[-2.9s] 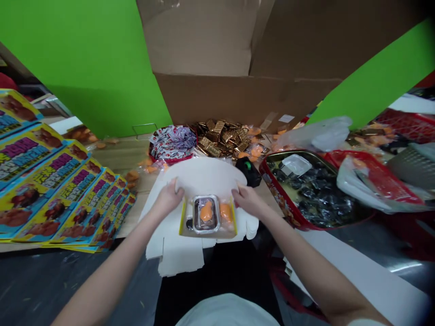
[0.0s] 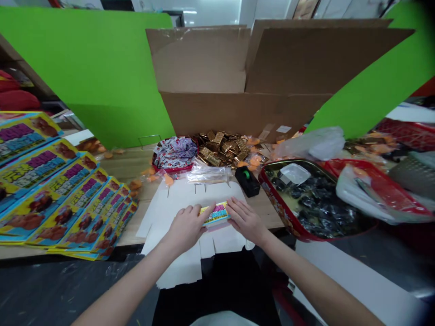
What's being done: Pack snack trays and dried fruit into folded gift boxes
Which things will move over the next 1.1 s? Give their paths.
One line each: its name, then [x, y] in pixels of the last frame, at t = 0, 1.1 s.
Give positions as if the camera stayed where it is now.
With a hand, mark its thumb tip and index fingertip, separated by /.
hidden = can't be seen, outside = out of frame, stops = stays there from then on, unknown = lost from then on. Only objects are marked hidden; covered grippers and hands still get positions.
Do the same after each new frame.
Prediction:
left hand: [203, 226]/[214, 204] [198, 221]/[204, 207]
right hand: [232, 221]/[225, 209] [258, 190]/[258, 197]

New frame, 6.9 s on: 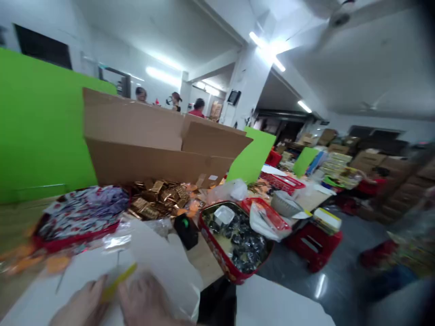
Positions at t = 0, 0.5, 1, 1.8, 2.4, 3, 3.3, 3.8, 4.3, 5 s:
yellow and blue printed gift box: [146, 285] [146, 293] [146, 301] [142, 294] [128, 306] [120, 317] [125, 306] [133, 297] [135, 310] [149, 297]
wrapped wooden stick: hidden hidden hidden hidden hidden hidden [186, 203] [140, 318] [152, 309] [152, 309]
small foil tray: hidden hidden hidden hidden hidden hidden hidden hidden [226, 217] [219, 223]

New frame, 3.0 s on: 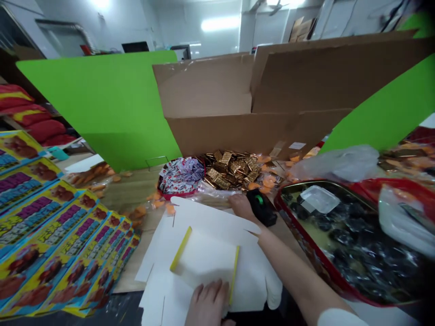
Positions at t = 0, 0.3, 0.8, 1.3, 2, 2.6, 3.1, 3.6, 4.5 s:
yellow and blue printed gift box: [207, 261] [210, 255] [215, 249] [213, 259] [219, 265] [218, 260] [217, 261] [220, 264] [220, 264]
wrapped wooden stick: hidden [266, 181] [223, 276] [231, 282] stops
small foil tray: hidden hidden hidden [319, 199] [315, 212] [204, 271] stops
small black wrapped item: hidden hidden hidden hidden hidden [342, 233] [227, 284] stops
gold foil snack packet: hidden hidden hidden hidden hidden hidden hidden [223, 179] [222, 278]
left hand: [228, 319]/[227, 282] [231, 307]/[237, 277] [219, 291]/[214, 260] [228, 306]/[228, 280] [243, 317]/[238, 275] [211, 309]/[215, 292] [210, 317]/[212, 283] [167, 228]/[168, 221] [179, 179]/[177, 185]
right hand: [231, 198]/[227, 202] [274, 207]/[271, 198] [230, 287]/[226, 284] [320, 207]/[317, 208] [330, 251]/[322, 250] [340, 227]/[341, 227] [248, 281]/[243, 267] [221, 182]/[221, 176] [221, 279]/[214, 274]

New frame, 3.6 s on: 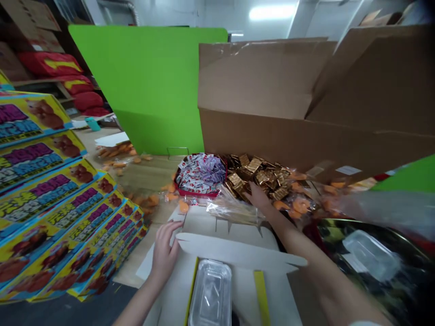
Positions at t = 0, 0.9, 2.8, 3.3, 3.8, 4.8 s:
gold foil snack packet: [247, 188] [237, 325] [214, 288] stops
white and purple sachet: hidden [196, 183] [216, 305] stops
orange snack in clear wrapper: hidden hidden [170, 189] [163, 178] [183, 185] [199, 275]
orange snack in clear wrapper: hidden hidden [185, 202] [175, 197] [184, 303] [236, 290]
left hand: [179, 232]/[182, 224] [200, 179]/[197, 184] [175, 201]/[176, 196] [158, 183]/[160, 178] [172, 206]/[174, 186] [190, 289]/[214, 253]
right hand: [245, 192]/[246, 185] outside/[230, 318] unknown

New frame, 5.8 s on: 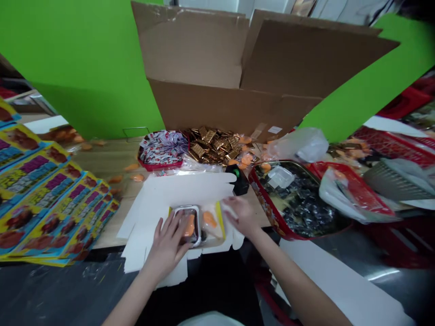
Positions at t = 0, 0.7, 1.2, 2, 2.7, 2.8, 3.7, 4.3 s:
yellow and blue printed gift box: [197, 216] [197, 216] [195, 216] [195, 226] [195, 225] [195, 226] [202, 252] [202, 239]
small foil tray: [187, 225] [187, 225] [187, 225] [187, 225] [187, 225] [187, 225] [189, 235] [191, 243]
orange snack in clear wrapper: [190, 225] [187, 226] [187, 226] [187, 226] [187, 226] [187, 226] [189, 233] [191, 237]
orange snack in clear wrapper: [210, 219] [210, 219] [210, 219] [210, 219] [210, 219] [210, 219] [215, 230] [218, 237]
thin clear plastic glove: hidden [284, 150] [204, 222] [209, 235] [209, 235] [209, 235] [214, 245] [218, 252]
left hand: [190, 240]/[189, 218] [186, 247]/[185, 223] [172, 238]/[169, 218] [163, 218]/[170, 216] unknown
right hand: [226, 209]/[222, 199] [274, 158]/[282, 154] [210, 237]/[205, 226] [224, 212]/[218, 210] [219, 219]/[215, 210] [220, 217]/[215, 210] [225, 246]/[222, 225] [226, 245]/[225, 216]

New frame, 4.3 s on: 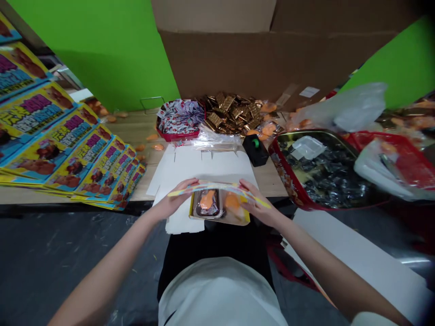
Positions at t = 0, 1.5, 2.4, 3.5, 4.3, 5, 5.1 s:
yellow and blue printed gift box: [217, 199] hidden [207, 186] [211, 185] [204, 191] [216, 176] [217, 180]
right hand: [241, 205]/[241, 181] [241, 227]/[251, 205] [240, 185]/[237, 170] [237, 190]/[236, 175] [229, 194]/[218, 174] [263, 172]/[265, 165] [267, 158]/[267, 157]

